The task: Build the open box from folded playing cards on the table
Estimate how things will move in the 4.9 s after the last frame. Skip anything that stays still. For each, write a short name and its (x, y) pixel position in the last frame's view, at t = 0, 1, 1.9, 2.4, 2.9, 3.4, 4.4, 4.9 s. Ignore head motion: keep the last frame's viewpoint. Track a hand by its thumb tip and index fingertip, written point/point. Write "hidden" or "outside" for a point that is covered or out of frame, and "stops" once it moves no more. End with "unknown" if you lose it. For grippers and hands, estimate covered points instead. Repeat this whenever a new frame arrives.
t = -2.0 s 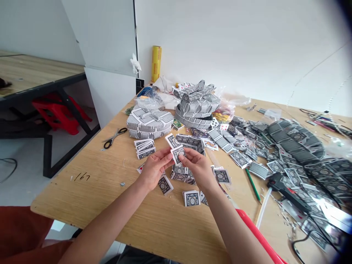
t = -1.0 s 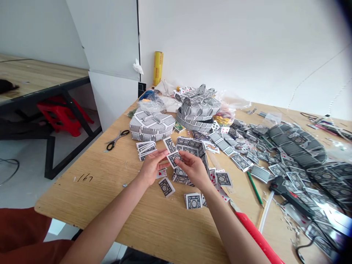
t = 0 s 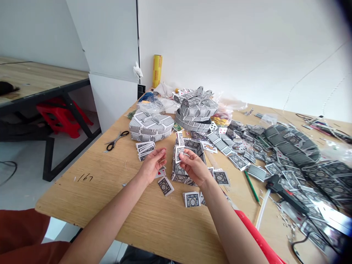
folded playing card piece: (179, 149) (180, 164) (177, 168) stops
left hand: (167, 152)/(164, 149) (178, 168)/(170, 162) (178, 167)/(172, 165) (175, 163)/(174, 156) (173, 163)/(174, 159) (176, 164)/(177, 160) stops
right hand: (180, 155)/(182, 153) (183, 166)/(182, 155) (186, 170)/(179, 166) (184, 171)/(177, 171) (184, 172)/(176, 173) (186, 174)/(179, 174) stops

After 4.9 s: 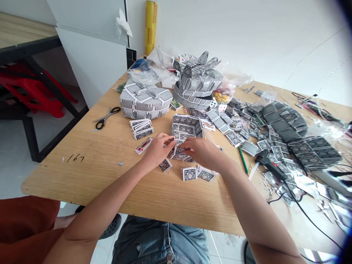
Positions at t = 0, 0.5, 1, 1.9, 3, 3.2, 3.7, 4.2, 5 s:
left hand: (176, 141)/(175, 138) (176, 141)/(176, 138) (177, 141)/(176, 138) (174, 139)/(178, 136) (172, 143)/(174, 138) (173, 146)/(172, 140) (177, 145)/(174, 145) (180, 146)/(174, 146) (177, 155)/(177, 154)
right hand: (185, 150)/(179, 153) (184, 151)/(180, 154) (178, 148)/(175, 150) (176, 149)/(174, 139) (176, 146)/(172, 143) (176, 146)/(172, 143) (177, 150)/(172, 142) (179, 151)/(178, 144) (183, 151)/(180, 155)

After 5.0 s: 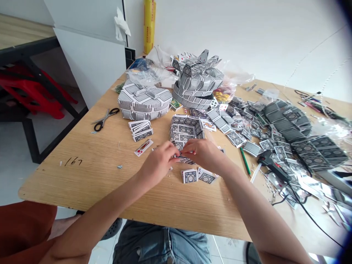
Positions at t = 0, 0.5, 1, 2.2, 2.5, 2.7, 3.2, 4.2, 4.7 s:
right hand: (183, 153)/(180, 157) (184, 153)/(182, 159) (187, 153)/(184, 160) (180, 149)/(186, 158) (174, 141)/(172, 140) (175, 139)/(175, 142) (174, 138)/(178, 143) (174, 136)/(178, 141) (175, 136)/(179, 143)

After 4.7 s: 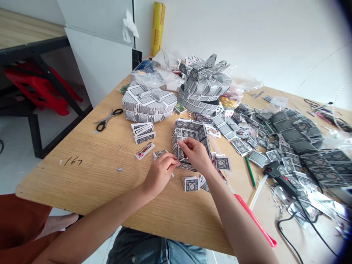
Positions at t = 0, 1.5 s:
right hand: (178, 141)/(182, 149) (190, 160)/(185, 162)

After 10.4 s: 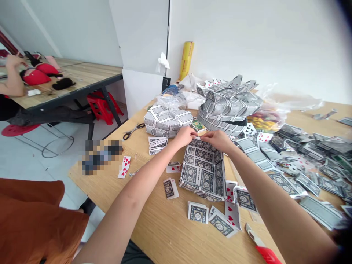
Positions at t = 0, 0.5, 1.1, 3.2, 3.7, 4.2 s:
right hand: (201, 138)/(201, 141) (200, 136)/(201, 141) (202, 141)/(200, 142) (205, 142)/(204, 146) stops

